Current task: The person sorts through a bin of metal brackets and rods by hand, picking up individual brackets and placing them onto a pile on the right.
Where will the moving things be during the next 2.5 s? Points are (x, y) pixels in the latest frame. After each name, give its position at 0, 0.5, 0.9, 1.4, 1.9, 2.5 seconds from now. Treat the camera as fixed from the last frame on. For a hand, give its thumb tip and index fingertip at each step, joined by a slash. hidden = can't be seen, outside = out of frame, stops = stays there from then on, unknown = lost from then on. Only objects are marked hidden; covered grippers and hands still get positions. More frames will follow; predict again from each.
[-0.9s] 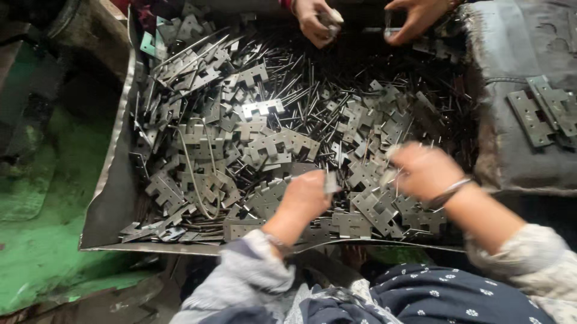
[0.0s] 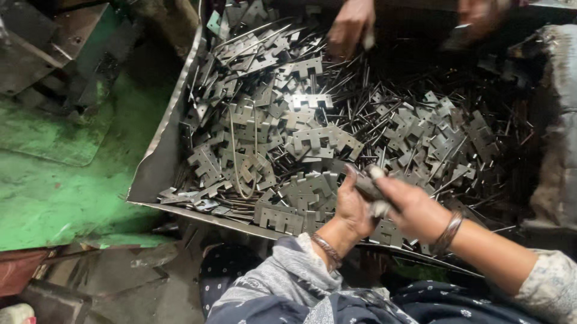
notched steel hinge bracket: (368, 188) outside outside hidden hidden hidden
notched steel hinge bracket: hidden (317, 190) (362, 172) (344, 163) (437, 147) (359, 192)
left hand: (354, 171)/(376, 170) (312, 186)/(308, 173) (336, 163)/(343, 165) (344, 167)/(343, 159) (348, 174)/(350, 172) (339, 168)/(359, 166)
right hand: (392, 200)/(380, 168) outside (471, 149)/(466, 142) (416, 187)/(403, 179) (460, 167)/(465, 149) (385, 205)/(381, 179)

